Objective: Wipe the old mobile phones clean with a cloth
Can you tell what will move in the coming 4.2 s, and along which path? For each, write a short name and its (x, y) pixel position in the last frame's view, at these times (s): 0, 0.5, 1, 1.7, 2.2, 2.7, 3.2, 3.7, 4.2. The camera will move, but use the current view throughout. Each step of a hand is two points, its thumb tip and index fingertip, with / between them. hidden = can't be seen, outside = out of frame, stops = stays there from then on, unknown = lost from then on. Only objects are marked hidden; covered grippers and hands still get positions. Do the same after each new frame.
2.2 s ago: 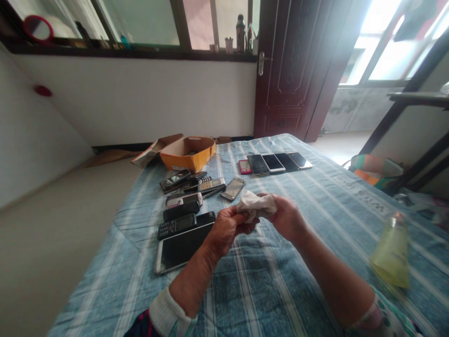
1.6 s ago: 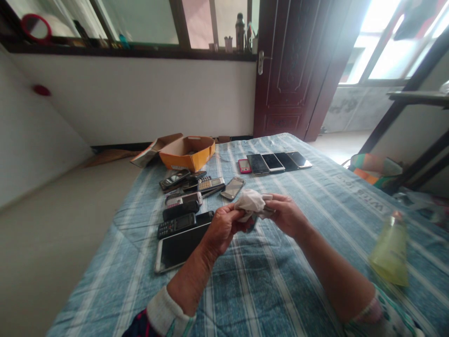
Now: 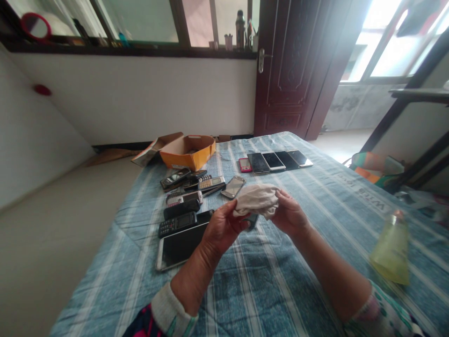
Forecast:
white cleaning cloth: (257, 199) (263, 203) (259, 207) (255, 211) (252, 205) (252, 209) (251, 209) (245, 211) (241, 205)
black touchscreen phone: (253, 221) (253, 221) (253, 221) (253, 221) (253, 221) (253, 221) (252, 212) (250, 205) (246, 211)
left hand: (239, 199)/(245, 201) (257, 218)/(254, 204) (260, 216)/(254, 205) (256, 217)/(247, 208) (259, 215)/(254, 205) (257, 218)/(253, 205) (256, 224)/(244, 200) (250, 224)/(241, 202) (252, 226)/(238, 198)
right hand: (275, 191)/(270, 191) (275, 194)/(271, 191) (266, 200)/(266, 194) (258, 210)/(254, 208) (257, 208)/(255, 200) (257, 211)/(255, 211) (262, 212)/(256, 214) (249, 218)/(244, 222) (245, 210)/(243, 215)

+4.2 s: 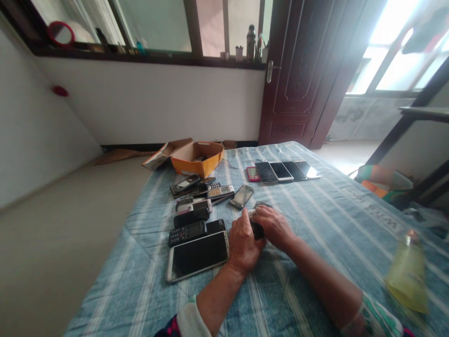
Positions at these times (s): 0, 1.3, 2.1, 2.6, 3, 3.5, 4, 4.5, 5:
white cleaning cloth: (251, 214) (255, 220) (257, 207) (258, 201) (259, 200) (262, 201) (267, 211) (266, 212) (266, 199)
left hand: (262, 237)/(249, 208) (260, 237)/(247, 208) (257, 238)/(246, 209) (262, 236)/(249, 208) (264, 233)/(252, 210) (264, 231)/(254, 210) (269, 236)/(254, 212) stops
right hand: (255, 220)/(253, 225) (264, 228)/(255, 231) (251, 228)/(249, 229) (268, 209)/(258, 209) (268, 207)/(261, 208) (269, 210)/(262, 209) (271, 222)/(266, 223) (270, 223)/(265, 225) (269, 206)/(265, 208)

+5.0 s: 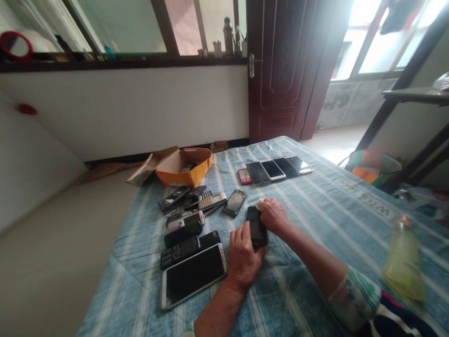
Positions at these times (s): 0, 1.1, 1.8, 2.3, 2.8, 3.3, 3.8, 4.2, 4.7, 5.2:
white cleaning cloth: (260, 203) (264, 235) (259, 204) (262, 210) (261, 217) (252, 231) (251, 230) (255, 231) (247, 220) (262, 214)
left hand: (262, 242)/(251, 221) (261, 241)/(251, 222) (261, 243)/(251, 223) (263, 243)/(252, 224) (262, 243)/(251, 223) (250, 241)/(248, 218) (255, 245)/(245, 217) (257, 247)/(246, 216) (256, 252)/(244, 214) (252, 252)/(249, 219)
right hand: (264, 209)/(260, 212) (268, 246)/(264, 249) (263, 215)/(261, 215) (264, 221)/(263, 221) (263, 230)/(262, 231) (253, 244)/(253, 244) (253, 246)/(253, 245) (259, 245)/(260, 248) (249, 235)/(251, 236) (269, 222)/(260, 226)

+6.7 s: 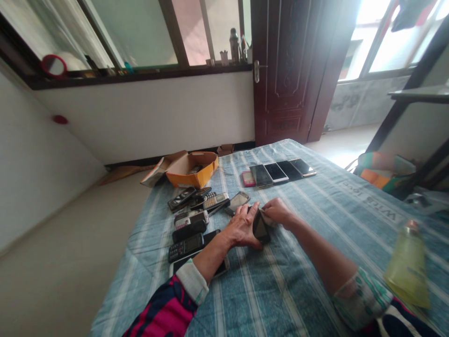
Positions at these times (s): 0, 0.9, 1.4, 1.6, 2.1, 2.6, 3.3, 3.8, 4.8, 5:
white cleaning cloth: (266, 216) (277, 234) (275, 228) (273, 224) (267, 224) (268, 220) (268, 224) (267, 219) (278, 226) (282, 220)
left hand: (261, 252)/(259, 203) (271, 247)/(252, 208) (257, 255)/(261, 214) (258, 251)/(262, 219) (261, 249)/(257, 222) (263, 249)/(253, 226) (265, 248)/(254, 225) (266, 241)/(254, 226) (268, 234)/(252, 219) (268, 233)/(253, 220)
right hand: (265, 214)/(262, 219) (279, 231)/(278, 240) (278, 226)/(268, 226) (275, 222)/(268, 224) (274, 238)/(268, 241) (273, 232)/(267, 233) (273, 235)/(268, 236) (273, 227)/(267, 230) (281, 224)/(270, 225) (282, 216)/(274, 214)

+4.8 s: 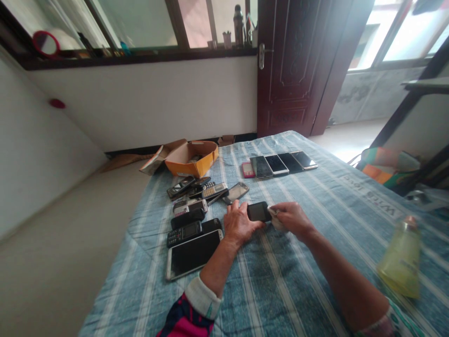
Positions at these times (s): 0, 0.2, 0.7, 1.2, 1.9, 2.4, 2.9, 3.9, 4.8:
white cleaning cloth: (274, 217) (279, 212) (275, 214) (267, 206) (254, 220) (271, 208) (268, 211) (250, 217) (267, 204)
left hand: (264, 225)/(249, 210) (265, 223)/(250, 210) (266, 222)/(251, 210) (259, 228)/(251, 209) (245, 232)/(250, 214) stops
right hand: (277, 215)/(267, 215) (279, 207)/(271, 205) (279, 212)/(270, 211) (273, 215)/(265, 211) (256, 233)/(254, 234) (274, 220)/(268, 223) (271, 222)/(267, 223) (254, 226)/(251, 224) (272, 211)/(265, 208)

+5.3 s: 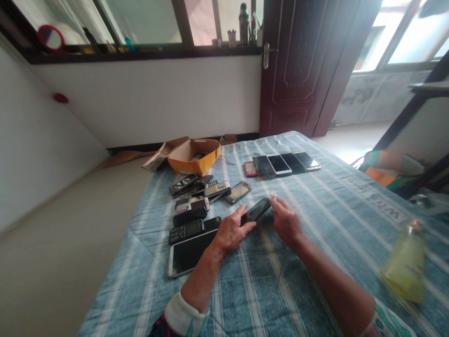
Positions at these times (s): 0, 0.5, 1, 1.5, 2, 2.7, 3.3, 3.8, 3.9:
white cleaning cloth: (272, 198) (254, 209) (267, 193) (256, 196) (251, 200) (251, 202) (258, 194) (253, 199) (255, 198)
black touchscreen phone: (255, 212) (256, 206) (253, 206) (249, 208) (248, 203) (249, 203) (252, 210) stops
left hand: (254, 224)/(248, 205) (252, 219)/(247, 204) (251, 217)/(250, 206) (246, 212)/(248, 206) (244, 213)/(248, 206) (245, 217)/(242, 205) (250, 221)/(251, 210) stops
right hand: (278, 208)/(268, 199) (256, 225)/(250, 216) (274, 204)/(263, 196) (259, 209)/(250, 200) (253, 214)/(246, 205) (253, 212)/(246, 209) (263, 201)/(255, 195) (253, 210)/(247, 203) (256, 207)/(250, 204)

